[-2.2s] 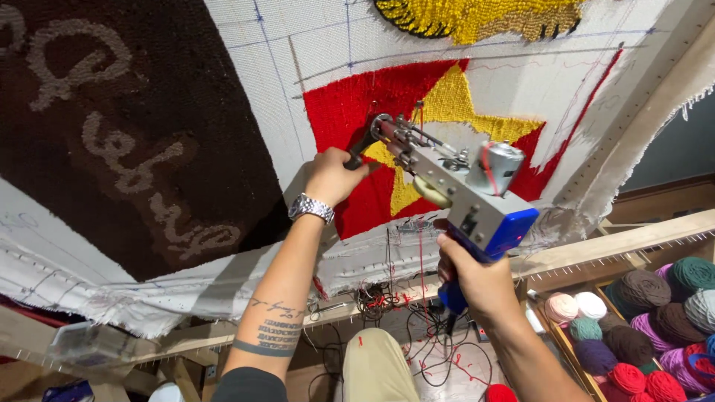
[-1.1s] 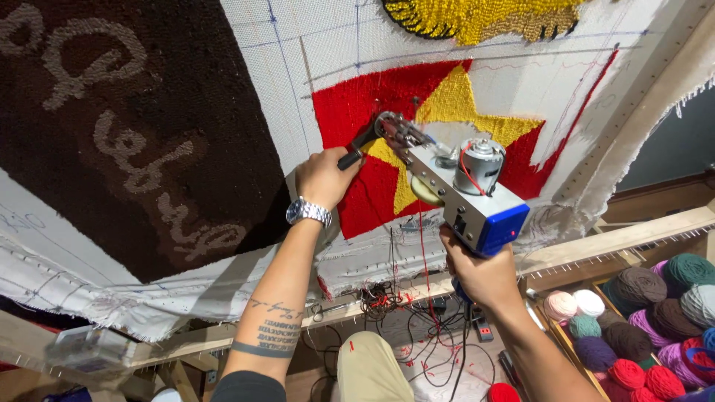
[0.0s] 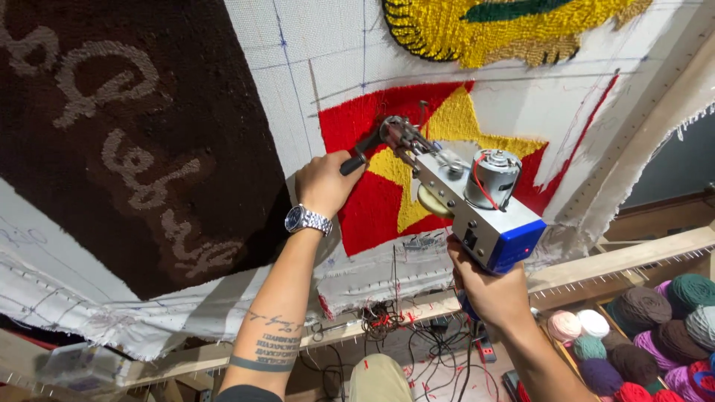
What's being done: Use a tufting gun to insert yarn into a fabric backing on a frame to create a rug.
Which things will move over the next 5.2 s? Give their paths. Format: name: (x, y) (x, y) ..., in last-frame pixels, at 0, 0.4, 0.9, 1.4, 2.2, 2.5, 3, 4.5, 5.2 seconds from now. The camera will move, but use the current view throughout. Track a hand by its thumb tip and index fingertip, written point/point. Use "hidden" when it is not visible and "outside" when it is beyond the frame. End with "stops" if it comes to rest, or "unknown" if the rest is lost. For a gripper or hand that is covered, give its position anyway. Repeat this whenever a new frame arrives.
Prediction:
silver and blue tufting gun: (469, 201) (469, 194) (472, 194) (474, 177) (484, 176) (511, 180) (599, 229) (568, 264) (555, 228)
left hand: (362, 165)/(349, 174) (361, 155)/(347, 166) (362, 154)/(347, 161) (361, 145)/(345, 152) (362, 139)/(347, 147) (398, 165)/(386, 170) (478, 223)/(488, 216) (481, 262)/(473, 257) (456, 208)/(446, 194)
right hand: (448, 246)/(450, 254) (448, 242)/(446, 248) (447, 240)/(447, 250) (452, 234)/(455, 238) (457, 219)/(464, 255) (493, 231)/(503, 257) (604, 303)/(602, 288) (578, 331)/(571, 317) (556, 306)/(546, 278)

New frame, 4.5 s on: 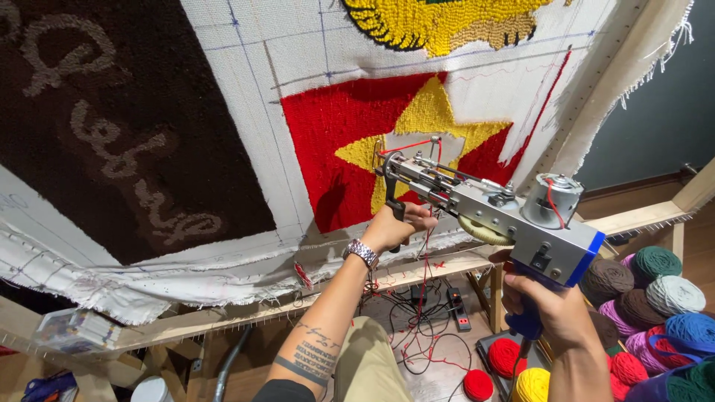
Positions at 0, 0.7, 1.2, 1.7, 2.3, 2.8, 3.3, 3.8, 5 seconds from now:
silver and blue tufting gun: (508, 223) (491, 189) (478, 161) (468, 141) (435, 150) (429, 138) (435, 130) (448, 126) (532, 176)
left hand: (434, 225)/(429, 222) (410, 174)/(403, 163) (402, 153)/(393, 144) (400, 141)/(391, 137) (360, 135)/(350, 145) (362, 124)/(350, 144) (364, 116)/(349, 130) (371, 112)/(360, 131) (433, 194)/(430, 194)
right hand: (512, 281)/(509, 271) (485, 254)/(479, 231) (460, 223)/(466, 235) (456, 204)/(464, 219) (414, 198)/(419, 220) (414, 195)/(416, 210) (419, 180)/(425, 197) (432, 176)/(437, 192) (542, 242)/(541, 234)

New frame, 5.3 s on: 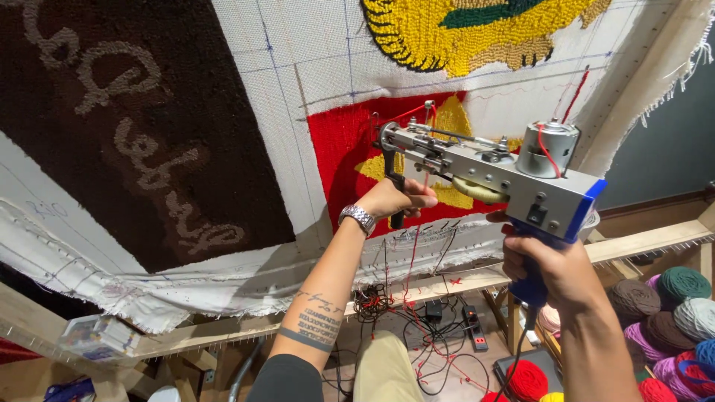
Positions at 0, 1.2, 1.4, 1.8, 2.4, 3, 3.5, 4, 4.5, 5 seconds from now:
silver and blue tufting gun: (508, 184) (429, 182) (446, 177) (439, 178) (441, 175) (440, 174) (439, 174) (443, 170) (446, 166) (455, 156)
left hand: (432, 204)/(430, 202) (391, 169)/(383, 164) (389, 164)/(377, 163) (389, 163)/(381, 160) (387, 160)/(382, 158) (382, 160)/(379, 159) (381, 160)/(378, 160) (382, 148)/(379, 151) (384, 146)/(379, 150) (390, 146)/(387, 144)
right hand: (513, 245)/(510, 236) (424, 230)/(439, 221) (423, 221)/(430, 231) (429, 227)/(431, 240) (428, 220)/(431, 227) (423, 220)/(425, 227) (424, 221)/(424, 234) (423, 214)/(425, 231) (431, 216)/(430, 231) (437, 214)/(438, 224)

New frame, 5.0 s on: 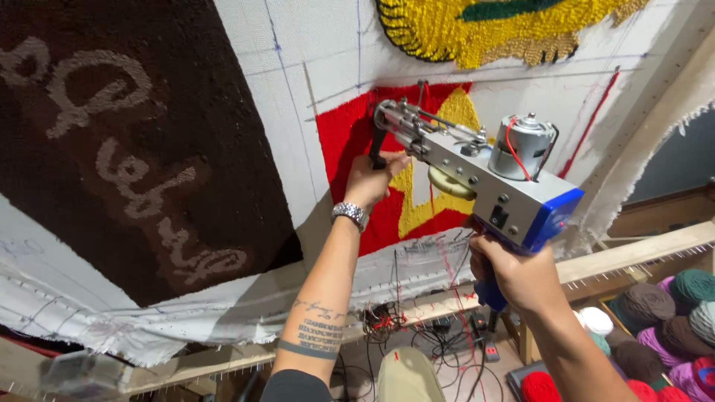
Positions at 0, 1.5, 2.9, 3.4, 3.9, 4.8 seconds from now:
silver and blue tufting gun: (486, 179) (538, 283) hidden hidden (417, 354) (405, 343)
left hand: (406, 165)/(401, 163) (455, 281)/(462, 285) unknown
right hand: (474, 248)/(478, 261) (580, 344)/(567, 324) (370, 158)/(369, 115) (366, 121)/(377, 114) (374, 139)/(389, 139) (387, 122)/(392, 119)

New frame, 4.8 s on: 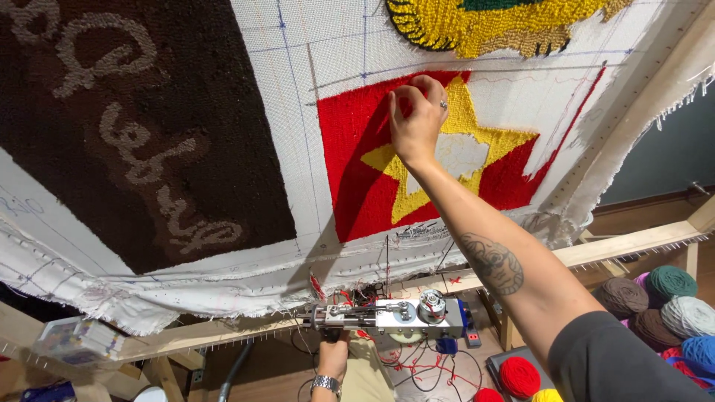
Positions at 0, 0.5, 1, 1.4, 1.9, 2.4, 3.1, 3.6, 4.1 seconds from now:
silver and blue tufting gun: (397, 317) (392, 305) (389, 302) (388, 306) (389, 303) (388, 307) (387, 309) (386, 307) (395, 317)
right hand: (390, 98)/(395, 96) (386, 100)/(392, 97) (384, 119)/(396, 121) (389, 110)/(391, 113) (382, 139)/(398, 117) (392, 121)/(397, 116) (387, 155)/(390, 142) (384, 174)/(388, 172) (388, 191)/(389, 193)

